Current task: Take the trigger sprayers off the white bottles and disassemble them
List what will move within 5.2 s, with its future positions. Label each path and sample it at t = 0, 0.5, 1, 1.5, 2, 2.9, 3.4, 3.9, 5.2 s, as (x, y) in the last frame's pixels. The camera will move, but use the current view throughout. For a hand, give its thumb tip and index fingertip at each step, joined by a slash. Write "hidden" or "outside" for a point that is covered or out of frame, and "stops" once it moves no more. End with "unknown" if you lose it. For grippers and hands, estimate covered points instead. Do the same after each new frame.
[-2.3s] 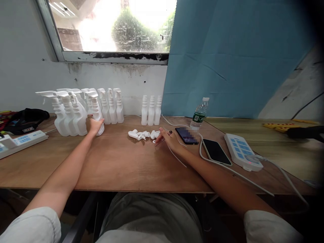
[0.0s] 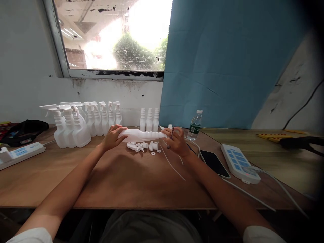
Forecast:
white plastic bottle: (138, 136) (123, 122) (133, 124) (137, 123) stops
white trigger sprayer head: (168, 131) (190, 127) (185, 128) (181, 130) (162, 141) (143, 154) (144, 154) (139, 152) (140, 151)
thin white dip tube: hidden (175, 106) (171, 110) (167, 111) (154, 114) (182, 168) (174, 166) (173, 155) (158, 164)
small screwdriver: hidden (199, 127) (194, 128) (190, 128) (169, 139) (156, 160) (157, 164) (161, 164) (161, 147)
left hand: (126, 136)/(127, 131) (117, 131)/(115, 130) (132, 134)/(130, 136) (134, 137)/(134, 135) (142, 146)/(143, 147) (149, 149)/(146, 153) (148, 152)/(146, 153) (143, 147)/(141, 151) (142, 145)/(144, 150)
right hand: (165, 138)/(164, 142) (187, 127)/(192, 127) (182, 129)/(187, 128) (178, 131)/(182, 129) (162, 138)/(163, 135) (149, 156)/(151, 161) (152, 160)/(154, 165) (151, 163)/(147, 166) (156, 147)/(156, 147)

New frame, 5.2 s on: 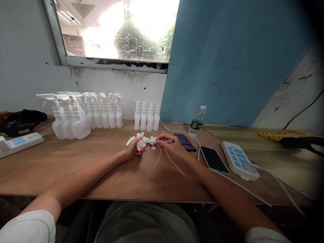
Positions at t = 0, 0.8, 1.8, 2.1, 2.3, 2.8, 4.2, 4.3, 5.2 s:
white plastic bottle: (80, 125) (80, 125) (80, 125) (80, 125) (80, 125) (80, 125) (98, 113) (113, 114) (140, 132)
white trigger sprayer head: (141, 144) (139, 146) (143, 146) (148, 150) (149, 153) stops
white trigger sprayer head: (72, 98) (72, 98) (72, 98) (72, 98) (72, 98) (72, 98) (101, 88) (126, 99) (169, 137)
thin white dip tube: (158, 157) (158, 157) (158, 157) (158, 157) (159, 159) (181, 158) (183, 161) stops
small screwdriver: (163, 141) (162, 143) (168, 139) (170, 138) (170, 138) (173, 135) (182, 133) (181, 132) (172, 139)
left hand: (143, 138)/(144, 144) (142, 142)/(140, 145) (146, 140)/(146, 143) (150, 152)/(149, 147) (150, 158)/(154, 151) (140, 145)/(149, 142) (103, 120)/(95, 117) (112, 123)/(107, 115) (134, 135)/(137, 127)
right hand: (157, 142)/(157, 141) (156, 142)/(158, 147) (166, 131)/(157, 139) (167, 131)/(161, 144) (164, 132)/(163, 147) (167, 132)/(173, 146) (180, 125)/(171, 134) (178, 124)/(171, 133) (162, 139)/(162, 135)

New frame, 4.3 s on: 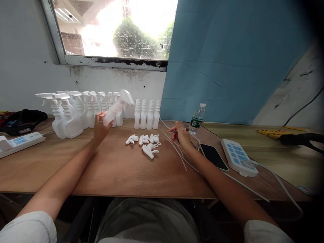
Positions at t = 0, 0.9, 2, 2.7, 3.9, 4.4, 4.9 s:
white plastic bottle: (112, 113) (139, 130) (128, 123) (132, 114) stops
white trigger sprayer head: (126, 97) (168, 134) (178, 125) (175, 126) (148, 138) (145, 140) (144, 147)
thin white dip tube: hidden hidden (160, 119) (158, 104) (186, 134) (172, 171) (175, 171)
small screwdriver: (181, 130) (171, 137) (184, 122) (184, 124) (163, 139) (155, 150) (156, 152)
left hand: (112, 121)/(107, 114) (133, 133)/(137, 126) (126, 128)/(123, 122) (133, 123)/(128, 121) (150, 141)/(148, 142) (150, 142)/(144, 139) (149, 143)/(145, 142)
right hand: (178, 122)/(170, 131) (161, 137)/(161, 133) (176, 129)/(174, 131) (172, 128)/(177, 125) (155, 138)/(155, 140) (150, 147)/(151, 150) (148, 151)/(152, 155)

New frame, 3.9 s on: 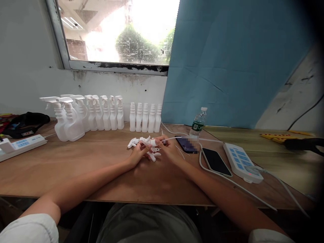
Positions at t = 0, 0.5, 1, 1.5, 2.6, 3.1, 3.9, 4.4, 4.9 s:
white trigger sprayer head: (149, 142) (146, 144) (146, 151) (129, 129) (141, 147) (142, 148) (138, 147) (141, 147) (141, 145)
thin white dip tube: (187, 138) (174, 176) (177, 176) (192, 176) hidden hidden hidden hidden hidden
small screwdriver: (164, 142) (156, 153) (157, 156) hidden (163, 147) (160, 153) (158, 152) (164, 154) (170, 144)
left hand: (151, 145)/(149, 145) (151, 146)/(145, 142) (151, 147)/(147, 145) (131, 125)/(127, 129) (143, 142)/(142, 146) (144, 143)/(142, 143) (141, 143)/(141, 146) (144, 142)/(143, 145) (146, 148)/(145, 144)
right hand: (156, 141)/(157, 143) (151, 151)/(152, 154) (149, 155)/(154, 159) (165, 142)/(167, 147) (156, 147)/(154, 148) (155, 154)/(152, 155) (152, 154)/(148, 152) (156, 150)/(148, 147) (162, 140)/(158, 138)

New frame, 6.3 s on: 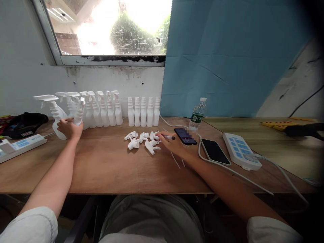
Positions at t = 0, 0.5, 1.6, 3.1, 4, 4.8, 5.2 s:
white plastic bottle: (76, 119) (128, 121) (136, 128) (125, 111) (130, 112) stops
white trigger sprayer head: (82, 102) (155, 130) (172, 124) (182, 121) (178, 122) (145, 138) (141, 139)
thin white dip tube: hidden hidden (159, 128) (157, 109) (157, 102) (186, 129) (184, 141)
small screwdriver: (167, 137) (171, 133) hidden (188, 124) (187, 124) (164, 140) (162, 147)
left hand: (84, 123)/(74, 119) (130, 128)/(131, 120) (125, 131)/(123, 124) (127, 123)/(122, 118) (131, 124)/(128, 120) (149, 141)/(147, 136) (144, 140)/(143, 137)
right hand: (159, 134)/(155, 137) (164, 126)/(157, 131) (169, 130)/(170, 136) (178, 123)/(182, 122) (175, 124)/(181, 123) (153, 141)/(157, 138) (151, 144)/(151, 142)

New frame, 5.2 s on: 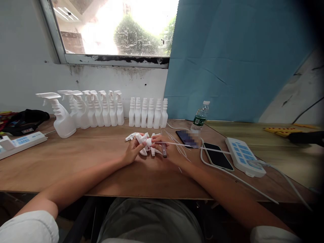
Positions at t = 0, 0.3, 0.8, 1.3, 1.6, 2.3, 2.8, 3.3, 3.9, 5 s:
white trigger sprayer head: (144, 141) (143, 142) (131, 131) (139, 149) (140, 151) (143, 142) (144, 144) (144, 148) (143, 148) (141, 147)
thin white dip tube: (192, 146) (178, 182) (195, 154) (189, 171) (189, 171) (189, 171) (189, 171) (189, 171) (189, 171) hidden
small screwdriver: (164, 149) (160, 161) (182, 136) (169, 143) (167, 142) (166, 144) (164, 150) (166, 144) (164, 145) (162, 156)
left hand: (146, 142)/(145, 138) (149, 139)/(144, 140) (133, 127)/(132, 129) (142, 143)/(145, 146) (143, 145)/(148, 150) (144, 137)/(146, 146) (145, 139)/(145, 147) (147, 143)/(145, 149) (145, 142)/(145, 151) (144, 139)/(142, 152)
right hand: (153, 146)/(153, 144) (152, 150)/(149, 152) (179, 130)/(172, 128) (164, 142)/(166, 146) (162, 142)/(157, 145) (159, 144)/(156, 143) (156, 149)/(155, 151) (158, 145)/(159, 149) (157, 146)/(156, 147) (155, 153)/(145, 151)

